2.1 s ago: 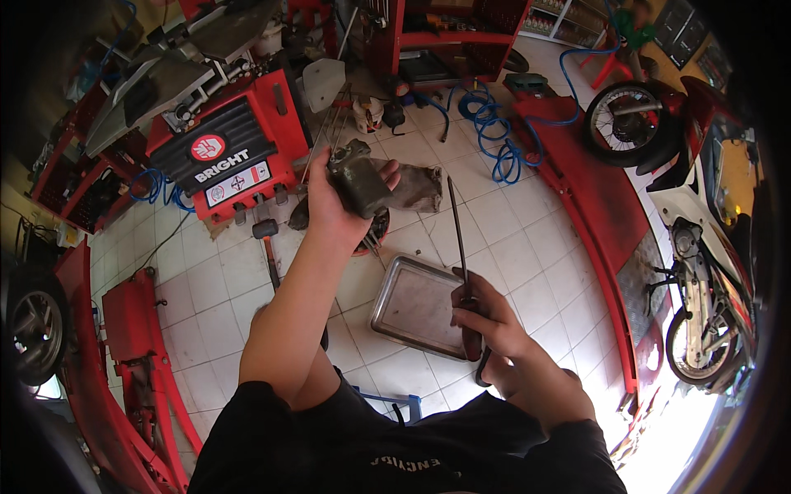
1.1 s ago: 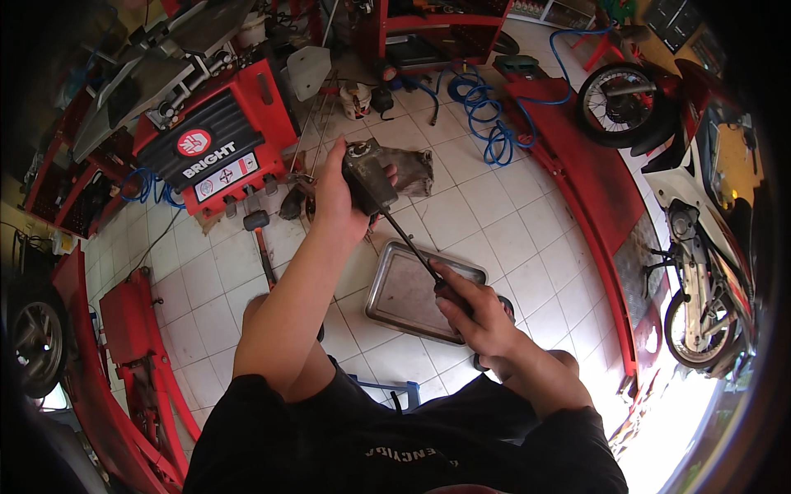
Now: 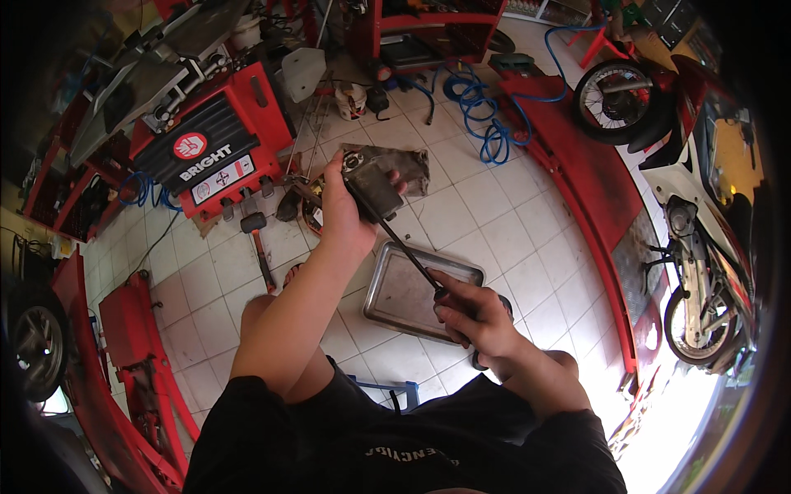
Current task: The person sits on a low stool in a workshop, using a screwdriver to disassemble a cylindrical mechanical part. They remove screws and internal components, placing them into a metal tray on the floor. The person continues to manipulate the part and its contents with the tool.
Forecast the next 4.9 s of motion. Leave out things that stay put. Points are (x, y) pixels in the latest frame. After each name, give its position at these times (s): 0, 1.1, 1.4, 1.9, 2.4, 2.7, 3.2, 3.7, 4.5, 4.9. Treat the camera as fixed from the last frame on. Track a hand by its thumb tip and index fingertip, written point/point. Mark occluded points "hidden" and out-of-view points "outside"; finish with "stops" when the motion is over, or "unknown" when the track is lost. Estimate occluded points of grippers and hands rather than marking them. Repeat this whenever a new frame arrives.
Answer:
long red-handled screwdriver: (418, 266) (413, 285) (413, 289) (406, 301) (426, 308) (430, 304) (430, 314) (426, 320) (431, 321) (432, 323)
cylindrical motor housing: (373, 190) (394, 209) (409, 217) (407, 222) (420, 237) (419, 240) (428, 249) stops
left hand: (335, 153)/(372, 160) (370, 164)/(391, 174) (388, 169)/(402, 174) (389, 172)/(405, 186) (407, 186)/(419, 201) (407, 191)/(418, 206) (416, 201)/(426, 212) (419, 205)/(429, 217) (418, 203)/(429, 215) (412, 199)/(424, 215)
right hand: (443, 316)/(431, 274) (427, 312)/(412, 311) (415, 334)/(418, 325) (412, 329)/(396, 316) (419, 327)/(420, 309) (417, 319)/(412, 312) (417, 326)/(429, 327) (422, 329)/(418, 328) stops

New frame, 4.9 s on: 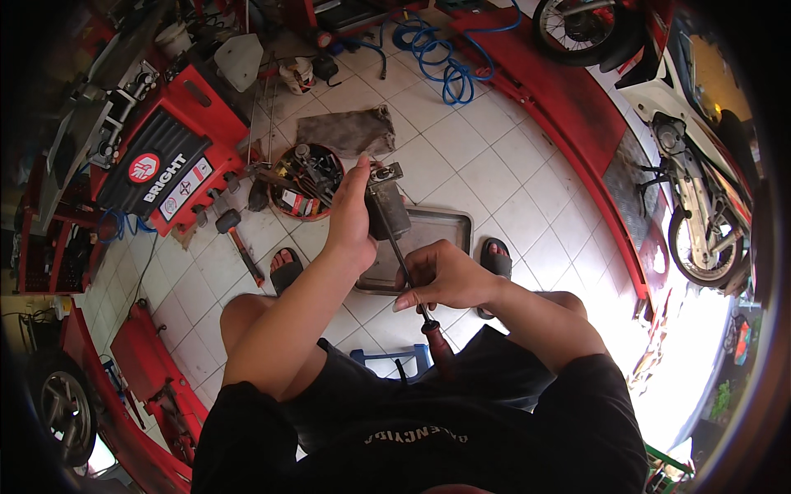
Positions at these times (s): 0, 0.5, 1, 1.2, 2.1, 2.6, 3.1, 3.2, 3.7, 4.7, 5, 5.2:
long red-handled screwdriver: (412, 287) (408, 283) (407, 285) (412, 286) (404, 286) (405, 288) (410, 290) (409, 285) (420, 293) (413, 207) (393, 191) (370, 215)
cylindrical motor housing: (388, 209) (388, 210) (391, 212) (391, 212) (390, 212) (388, 212) (346, 184) (327, 183) (307, 171) (274, 180) (288, 176) (281, 171)
left hand: (360, 158)/(380, 172) (361, 159)/(382, 174) (365, 161)/(384, 175) (365, 161)/(384, 175) (362, 161)/(381, 174) (362, 161)/(380, 173) (309, 144)/(331, 149) (292, 147)/(315, 149) (263, 149)/(287, 139) (222, 159)/(254, 149) (235, 136)/(279, 143) (235, 130)/(270, 132)
right hand: (399, 297)/(401, 292) (401, 290)/(398, 287) (404, 286)/(393, 291) (402, 293)/(398, 288) (394, 291)/(390, 298) (397, 310)/(404, 308) (404, 307)/(401, 302) (405, 297)/(401, 293) (407, 289)/(410, 293) (405, 229)/(404, 233) (407, 225)/(402, 232) (409, 251)/(399, 260)

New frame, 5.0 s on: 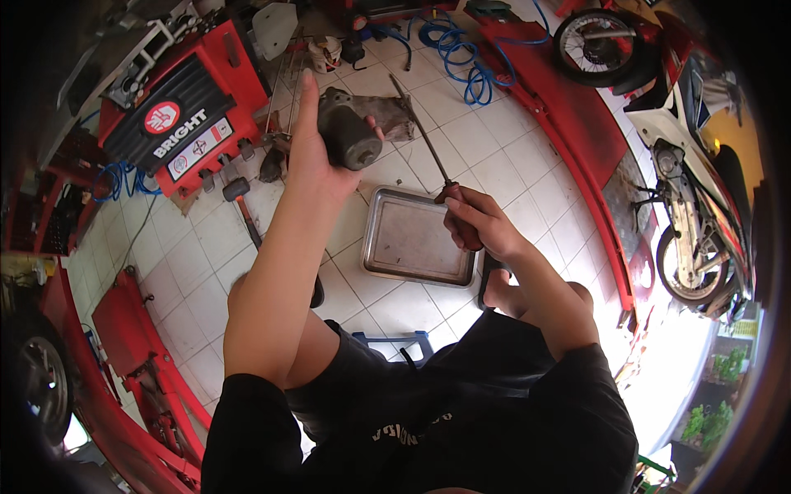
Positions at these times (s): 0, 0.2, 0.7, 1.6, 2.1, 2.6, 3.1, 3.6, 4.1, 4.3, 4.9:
long red-handled screwdriver: (440, 168) (426, 184) (442, 194) (437, 211) (433, 217) (442, 206) (446, 210) (450, 228) (454, 239) (457, 240) (458, 247)
cylindrical motor housing: (349, 135) (341, 129) (324, 122) (329, 132) (335, 130) (345, 129) (361, 133) (382, 148) (411, 157) (417, 164) (428, 177)
left hand: (304, 83)/(341, 102) (306, 78)/(334, 90) (298, 84)/(316, 81) (294, 91)/(342, 82) (311, 90)/(345, 85) (325, 91)/(356, 89) (342, 94)/(368, 94) (368, 105)/(398, 111) (403, 114)/(428, 121) (409, 120)/(436, 129) (422, 132)/(447, 141)
right hand: (452, 200)/(442, 208) (462, 221)/(446, 231) (475, 231)/(462, 241) (463, 243)/(445, 245) (453, 235)/(424, 249) (456, 238)/(453, 225) (459, 225)/(439, 226) (448, 250)/(444, 229) (460, 256)/(456, 248) (454, 264)/(446, 255) (447, 262)/(448, 263)

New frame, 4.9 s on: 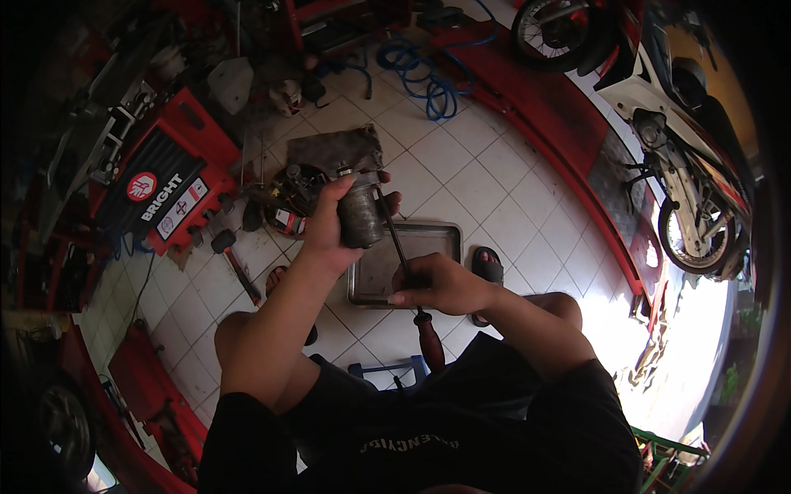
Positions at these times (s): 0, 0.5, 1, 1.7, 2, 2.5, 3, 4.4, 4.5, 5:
long red-handled screwdriver: (408, 278) (405, 285) (410, 287) (403, 285) (406, 290) (400, 287) (397, 288) (413, 275) (415, 273) (424, 211)
cylindrical motor housing: (360, 216) (364, 219) (363, 219) (365, 222) (366, 222) (369, 228) (371, 228) (342, 198) (342, 200) (327, 197)
left hand: (342, 174)/(376, 175) (350, 178)/(380, 178) (348, 178)/(380, 178) (351, 180)/(384, 181) (351, 179)/(384, 183) (357, 185)/(390, 187) (360, 187)/(393, 188) (315, 155)/(353, 150) (314, 156)/(355, 149) (294, 154)/(340, 145)
right hand: (396, 295)/(403, 294) (400, 298)/(403, 297) (398, 297)/(408, 299) (395, 294)/(393, 297) (397, 302)/(401, 299) (394, 299)/(387, 297) (397, 299)/(384, 298) (389, 275)/(394, 279) (389, 274)/(397, 281) (415, 211)/(403, 212)

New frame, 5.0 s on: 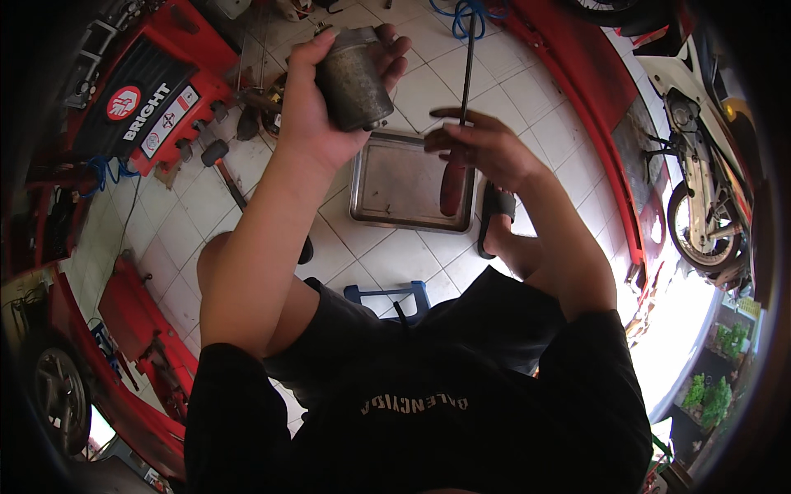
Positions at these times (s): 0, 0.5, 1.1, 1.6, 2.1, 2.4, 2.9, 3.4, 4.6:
long red-handled screwdriver: (462, 121) (467, 102) (462, 98) (461, 97) (459, 102) (502, 110) (554, 100) (522, 94) (430, 183)
cylindrical motor housing: (353, 85) (363, 85) (428, 158) (424, 154) (428, 150) (422, 147) (370, 127) (375, 109) (363, 83)
metal motor end cap: hidden hidden (445, 150) (442, 148) (446, 145) (470, 132) (543, 140) (483, 113) (419, 205)
motor armature with shaft: hidden hidden hidden hidden hidden hidden (379, 119) (386, 99) hidden
left hand: (319, 26)/(375, 29) (375, 44)/(372, 30) (433, 175)/(447, 123) (434, 169)/(438, 117) (420, 165)/(439, 114) (429, 168)/(435, 104) (408, 162)/(387, 103) (426, 141)/(389, 84) (369, 20)/(377, 43)
right hand: (453, 118)/(435, 120) (469, 145)/(462, 131) (445, 173)/(465, 141) (428, 191)/(451, 126) (428, 188)/(443, 131) (462, 153)/(476, 110) (597, 162)/(514, 117) (490, 148)/(483, 93) (412, 211)/(437, 190)

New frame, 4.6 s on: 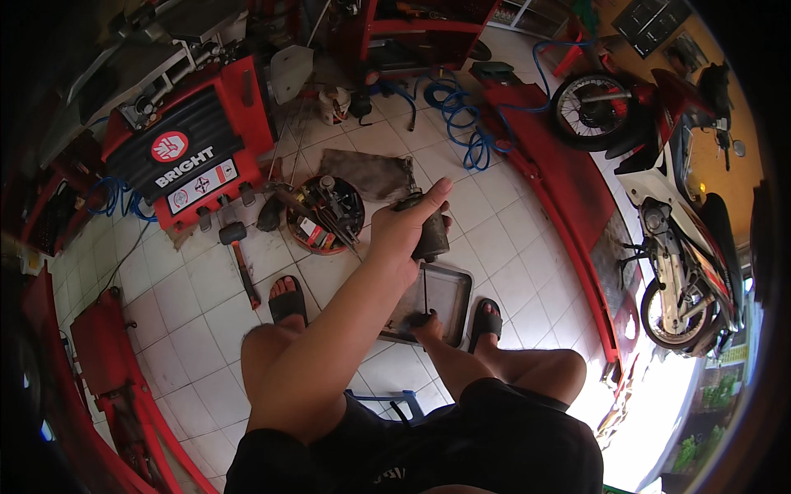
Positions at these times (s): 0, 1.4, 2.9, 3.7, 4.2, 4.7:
long red-handled screwdriver: (425, 303) hidden (477, 281) (500, 265) (631, 270) (552, 260)
cylindrical motor housing: (426, 231) (437, 285) (449, 308) (461, 313) (347, 264) (409, 301)
metal motor end cap: (414, 321) hidden hidden hidden (446, 327) (446, 327)
motor armature with shaft: hidden hidden hidden (478, 307) (584, 253) (525, 276)
left hand: (446, 183)/(438, 196) (447, 294)/(453, 264) (455, 337)/(471, 295) (461, 330)/(460, 307) (355, 280)/(357, 256) (424, 311)/(430, 277)
right hand: (407, 326)/(431, 309) (470, 294)/(472, 287) (478, 311)/(471, 309) (492, 301)/(489, 317) (615, 266)/(599, 287) (544, 271)/(542, 280)

